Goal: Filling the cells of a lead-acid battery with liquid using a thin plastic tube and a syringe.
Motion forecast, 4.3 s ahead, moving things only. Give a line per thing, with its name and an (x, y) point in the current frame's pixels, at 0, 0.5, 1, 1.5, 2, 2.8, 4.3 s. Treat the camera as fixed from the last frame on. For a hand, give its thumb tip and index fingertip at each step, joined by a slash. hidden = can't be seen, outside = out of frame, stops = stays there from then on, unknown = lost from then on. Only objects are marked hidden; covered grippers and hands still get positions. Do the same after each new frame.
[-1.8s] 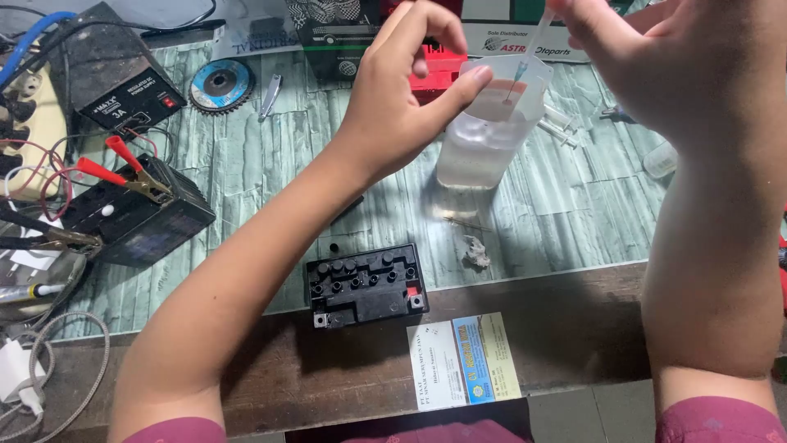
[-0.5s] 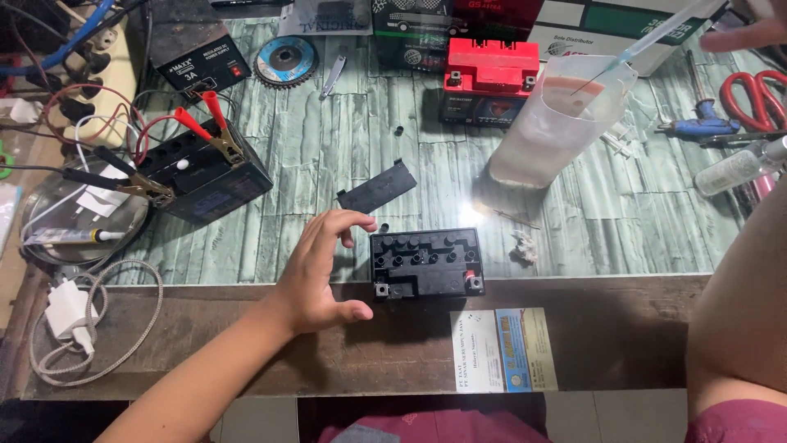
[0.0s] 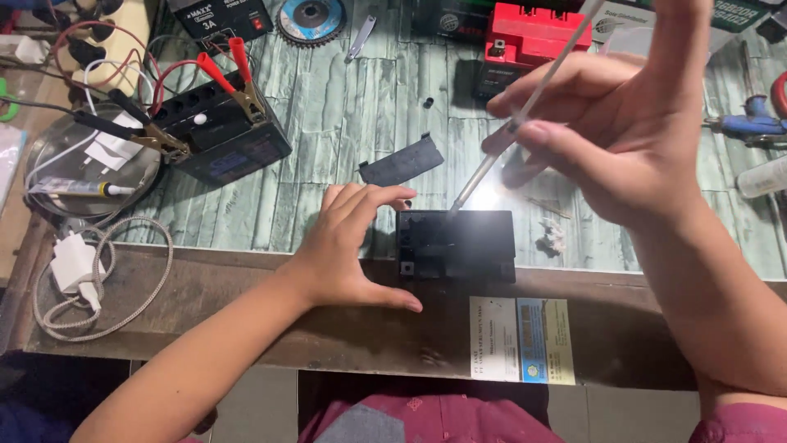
thin clear plastic syringe with needle: (516, 121) (479, 138) (445, 170) (431, 187) (426, 191) stops
left hand: (416, 312)/(412, 198) (426, 295)/(420, 211) (424, 296)/(420, 210) (425, 296)/(414, 209) (424, 296)/(416, 211) (419, 311)/(411, 212) (410, 233)/(411, 226)
right hand: (522, 130)/outside (473, 149)/outside (436, 203)/(503, 60) (427, 213)/(476, 98) (423, 215)/(469, 118) (422, 214)/(458, 114) (424, 213)/(456, 132)

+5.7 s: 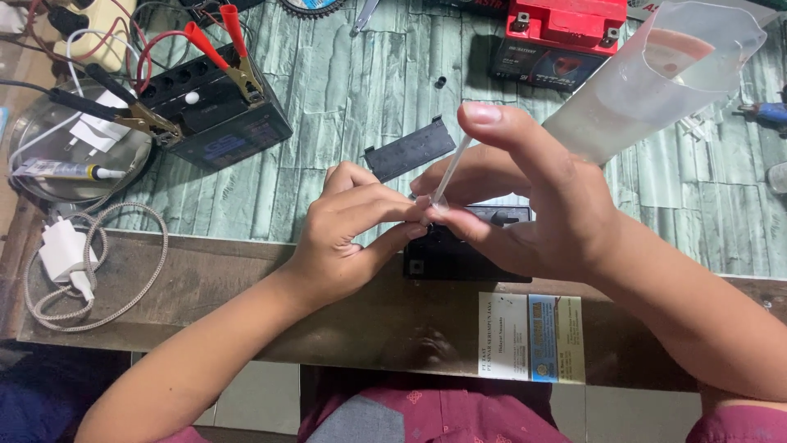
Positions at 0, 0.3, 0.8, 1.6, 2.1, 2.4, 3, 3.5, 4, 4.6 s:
thin clear plastic syringe with needle: (441, 191) (440, 191) (432, 200) (438, 197) (466, 174) (503, 133) (467, 151) (450, 180) (451, 179) (444, 188)
left hand: (422, 229)/(430, 209) (421, 227)/(429, 207) (421, 229)/(425, 217) (420, 225)/(430, 209) (419, 225)/(429, 195) (395, 201)/(420, 182) (361, 165)/(396, 183) (423, 227)/(424, 209) stops
right hand: (436, 211)/(474, 118) (436, 211)/(475, 117) (435, 213)/(438, 150) (437, 209)/(455, 146) (463, 186)/(512, 91) (487, 138)/(590, 39) (460, 164)/(524, 68) (452, 189)/(478, 121) (450, 193)/(486, 123) (442, 188)/(462, 150)

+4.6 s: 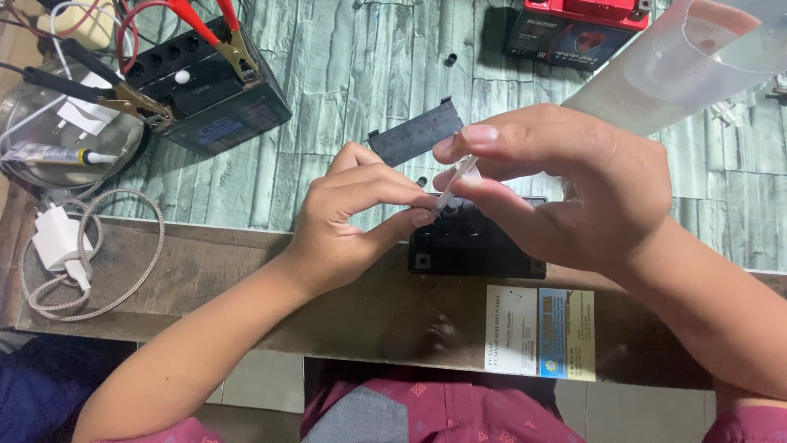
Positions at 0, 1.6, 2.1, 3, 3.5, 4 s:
thin clear plastic syringe with needle: (456, 180) hidden (775, 7) (777, 22) (759, 7) (754, 3)
left hand: (430, 219)/(434, 208) (393, 167)/(401, 160) (380, 179)/(387, 172) (776, 9)/outside (748, 37)/(738, 27) (729, 23)/(734, 15)

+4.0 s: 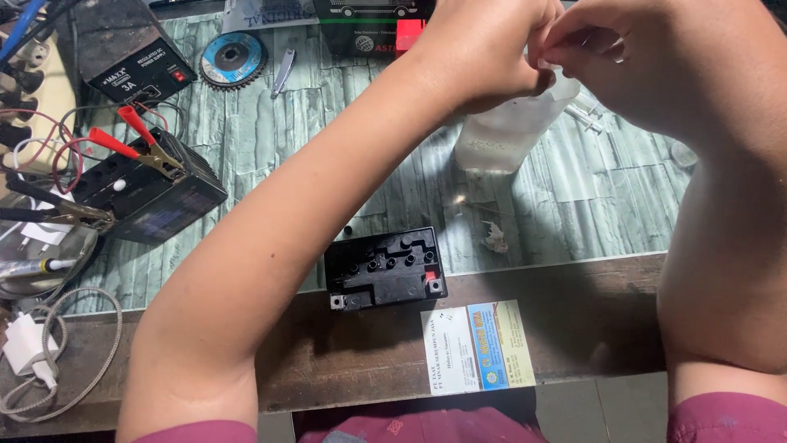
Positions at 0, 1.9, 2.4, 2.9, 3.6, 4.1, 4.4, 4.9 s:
thin clear plastic syringe with needle: (544, 55) (579, 37) (579, 18) (576, 18) (588, 43) (586, 51) (600, 48) (608, 43)
left hand: (537, 70)/(536, 65) (564, 66)/(541, 53) (571, 49)/(548, 45) (566, 38)/(540, 39) (579, 51)/(550, 33) (571, 63)/(550, 49) (570, 71)/(548, 61) (578, 51)/(547, 54)
right hand: (564, 51)/(551, 50) outside/(719, 56) unknown

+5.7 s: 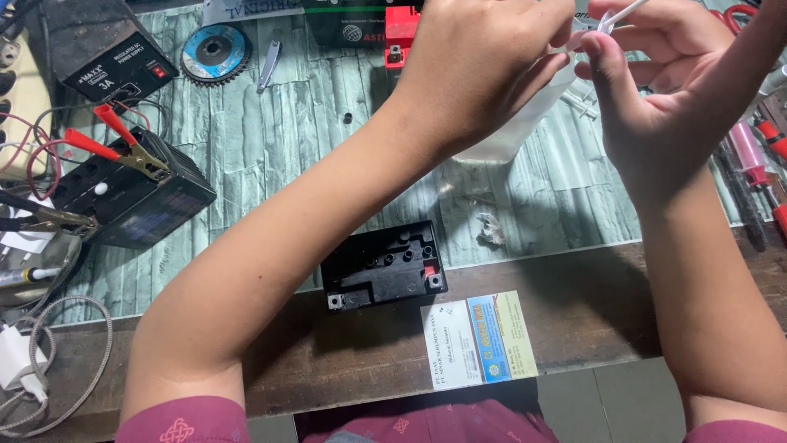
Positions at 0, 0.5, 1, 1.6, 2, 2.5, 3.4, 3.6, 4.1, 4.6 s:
thin clear plastic syringe with needle: (600, 27) (591, 37) (648, 15) (376, 157) (364, 167) (310, 221) (302, 229) (301, 231) (302, 238) (296, 243)
left hand: (566, 47)/(544, 35) (455, 45)/(429, 44) (280, 300)/(311, 211) (351, 345)/(325, 228) (353, 337)/(332, 242) stops
right hand: (596, 25)/outside (613, 17)/outside (742, 48)/(685, 42) (429, 144)/(445, 90) (385, 172)/(414, 56) (324, 245)/(315, 111) (316, 245)/(297, 139) (321, 251)/(298, 146) (322, 259)/(294, 156) (317, 255)/(290, 169)

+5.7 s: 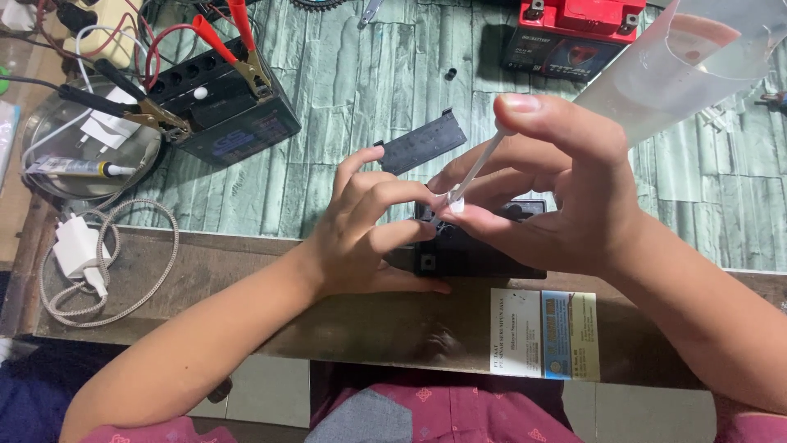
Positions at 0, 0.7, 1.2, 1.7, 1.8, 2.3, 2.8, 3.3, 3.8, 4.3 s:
left hand: (450, 294)/(423, 229) (450, 285)/(456, 222) stops
right hand: (452, 211)/(519, 117) (453, 211)/(520, 124) (458, 212)/(513, 126) (459, 212)/(507, 130) (459, 210)/(502, 130) (454, 212)/(496, 135) (457, 209)/(489, 138) (457, 207)/(487, 137) (453, 209)/(485, 135) (453, 207)/(482, 131)

